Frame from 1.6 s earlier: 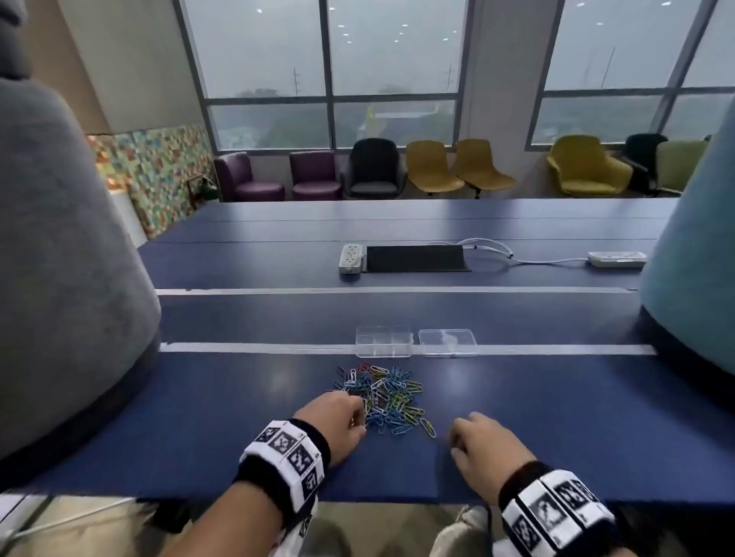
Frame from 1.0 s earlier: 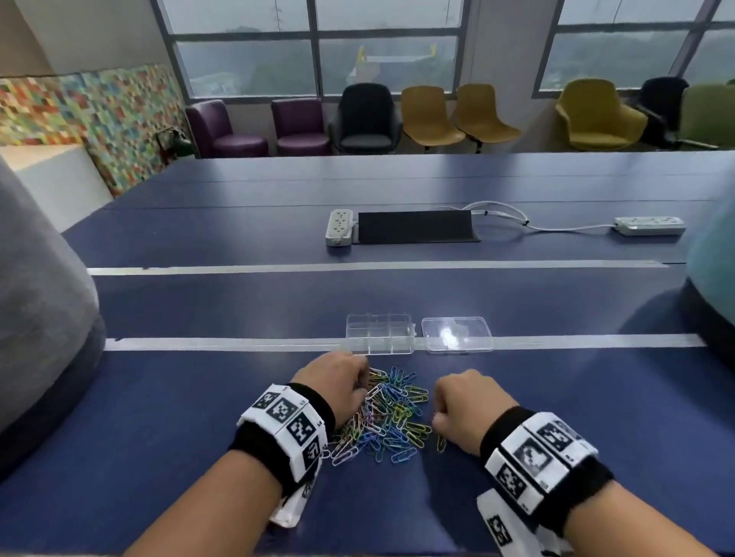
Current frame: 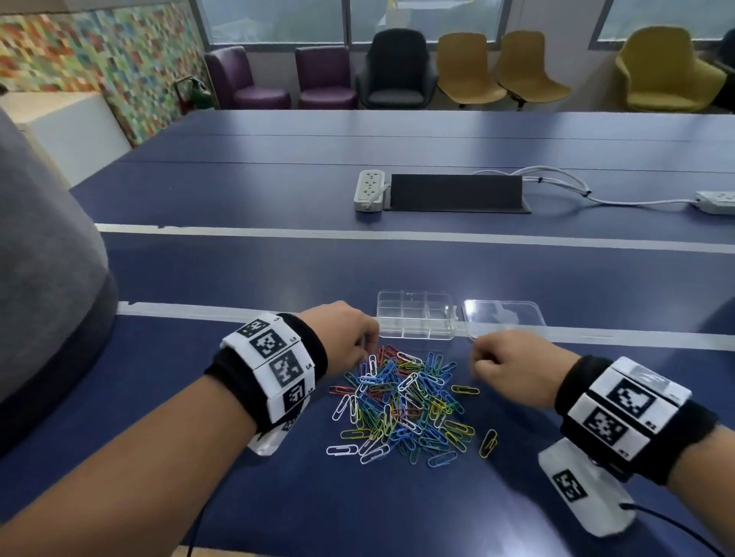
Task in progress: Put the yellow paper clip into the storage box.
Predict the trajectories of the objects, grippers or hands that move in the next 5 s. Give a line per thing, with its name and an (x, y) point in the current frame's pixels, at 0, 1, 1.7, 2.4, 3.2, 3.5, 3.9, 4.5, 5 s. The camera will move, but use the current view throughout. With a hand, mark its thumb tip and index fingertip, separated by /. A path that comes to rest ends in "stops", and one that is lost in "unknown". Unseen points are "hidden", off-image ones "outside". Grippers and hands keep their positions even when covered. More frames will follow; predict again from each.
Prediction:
left hand: (367, 347)/(374, 352) (402, 360)/(411, 355) (376, 362)/(377, 370) (353, 428)/(347, 427) (389, 312)/(396, 289) (387, 308)/(399, 269) (374, 302)/(390, 297) (384, 363)/(390, 353) (355, 352)/(371, 357)
right hand: (475, 359)/(478, 375) (492, 384)/(476, 400) (476, 403)/(469, 404) (454, 376)/(436, 385) (396, 309)/(396, 301) (395, 304)/(388, 284) (420, 306)/(396, 319) (410, 347)/(394, 361) (397, 354)/(406, 358)

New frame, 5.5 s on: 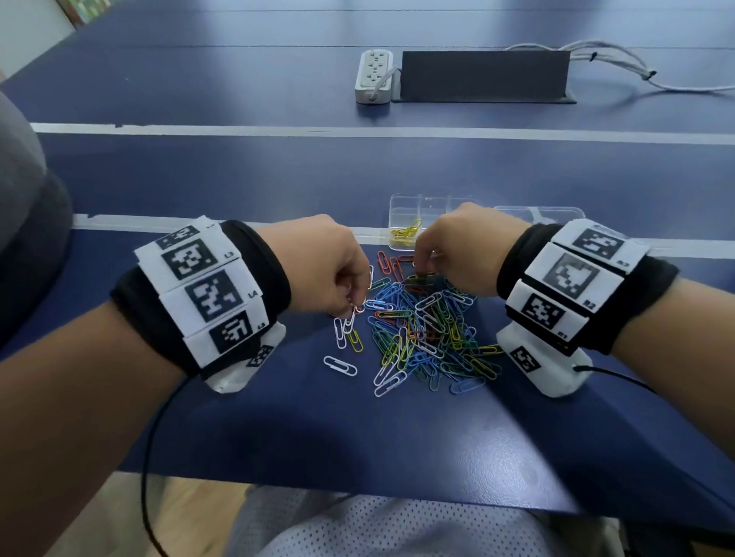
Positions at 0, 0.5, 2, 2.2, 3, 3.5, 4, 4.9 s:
left hand: (352, 302)/(362, 303) (361, 338)/(356, 336) (395, 329)/(396, 330) (391, 319)/(389, 321) (408, 285)/(400, 284) (412, 299)/(419, 303) (416, 345)/(415, 336) (402, 298)/(407, 301)
right hand: (431, 262)/(412, 275) (428, 274)/(433, 281) (455, 319)/(463, 321) (454, 302)/(460, 310) (459, 276)/(450, 277) (456, 289)/(472, 303) (466, 302)/(478, 313) (469, 296)/(427, 300)

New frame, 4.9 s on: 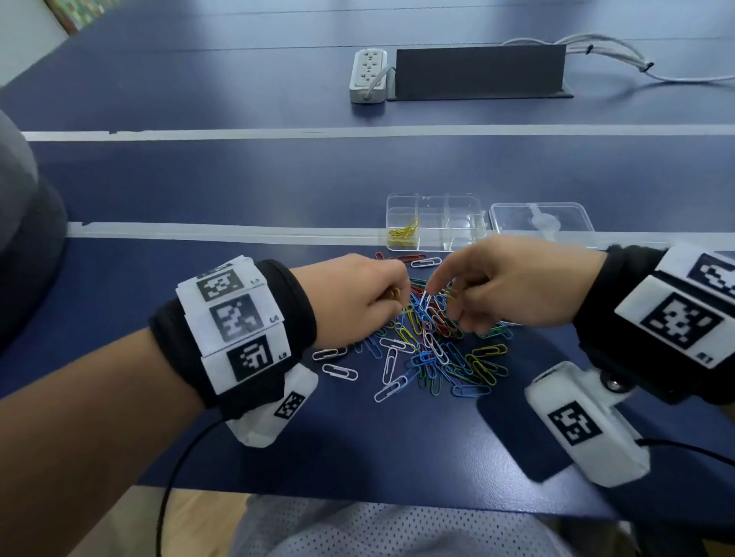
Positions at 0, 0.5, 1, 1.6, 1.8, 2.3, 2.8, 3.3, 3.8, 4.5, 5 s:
left hand: (400, 300)/(405, 303) (399, 207)/(397, 214) (395, 199)/(400, 209) (388, 196)/(410, 179) (388, 200)/(408, 178) (395, 303)/(403, 287) (403, 289)/(408, 275) (395, 279)/(382, 286) (386, 289)/(397, 276) (425, 334)/(424, 328) (440, 297)/(436, 298)
right hand: (468, 296)/(426, 301) (405, 204)/(402, 191) (418, 199)/(407, 192) (427, 199)/(399, 200) (424, 204)/(394, 202) (437, 284)/(428, 293) (435, 274)/(409, 288) (409, 299)/(407, 304) (409, 308)/(427, 304) (497, 324)/(466, 333) (485, 350)/(475, 345)

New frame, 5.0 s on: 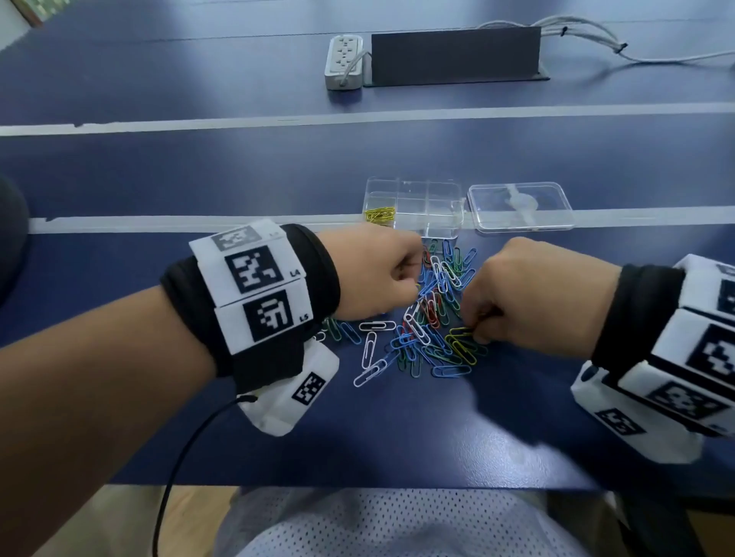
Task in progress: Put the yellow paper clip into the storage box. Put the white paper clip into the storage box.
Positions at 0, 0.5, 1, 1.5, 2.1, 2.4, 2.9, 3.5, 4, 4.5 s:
yellow paper clip: hidden hidden (502, 291) (491, 281) hidden hidden hidden hidden hidden hidden
left hand: (417, 278)/(413, 279) (488, 345)/(483, 347) (485, 340)/(488, 343) (461, 325)/(460, 333) (384, 209)/(381, 214) (374, 203)/(378, 201) (371, 182)/(388, 190) (331, 221)/(330, 226) (374, 184)/(385, 189) (401, 200)/(410, 200)
right hand: (465, 331)/(456, 327) (501, 317)/(518, 310) (511, 291)/(485, 295) (509, 287)/(471, 285) (423, 208)/(411, 209) (381, 179)/(383, 178) (386, 175)/(390, 178) (401, 181)/(368, 180) (423, 178)/(380, 191) (457, 198)/(432, 210)

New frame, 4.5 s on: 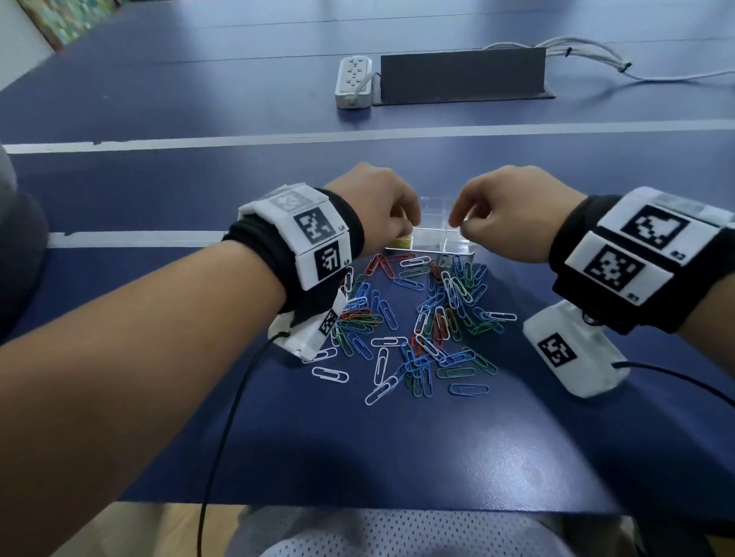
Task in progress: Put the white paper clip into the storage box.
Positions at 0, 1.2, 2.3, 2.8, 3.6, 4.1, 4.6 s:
left hand: (412, 217)/(421, 216) (457, 282)/(454, 283) (420, 255)/(422, 255) (422, 260)/(420, 268) (378, 249)/(386, 256) (363, 272)/(341, 271) (358, 261)/(351, 266)
right hand: (468, 214)/(443, 226) (509, 298)/(493, 307) (427, 278)/(446, 279) (440, 289)/(444, 287) (443, 306)/(439, 304) (439, 291)/(444, 298) (429, 276)/(441, 287)

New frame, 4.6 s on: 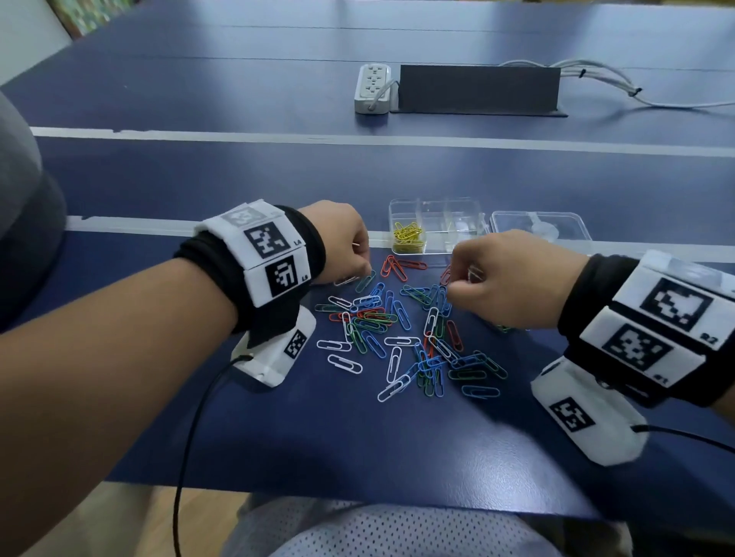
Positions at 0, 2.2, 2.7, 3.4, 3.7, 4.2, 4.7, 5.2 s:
left hand: (374, 261)/(366, 265) (471, 145)/(465, 186) (481, 125)/(466, 181) (407, 250)/(401, 257) (372, 294)/(370, 290) (376, 288)/(367, 287) (387, 297)/(397, 281) (345, 273)/(352, 280)
right hand: (445, 279)/(456, 291) (451, 195)/(448, 205) (452, 168)/(450, 195) (433, 261)/(418, 271) (433, 273)/(410, 285) (420, 287)/(399, 300) (389, 310)/(403, 316) (386, 324)/(390, 319)

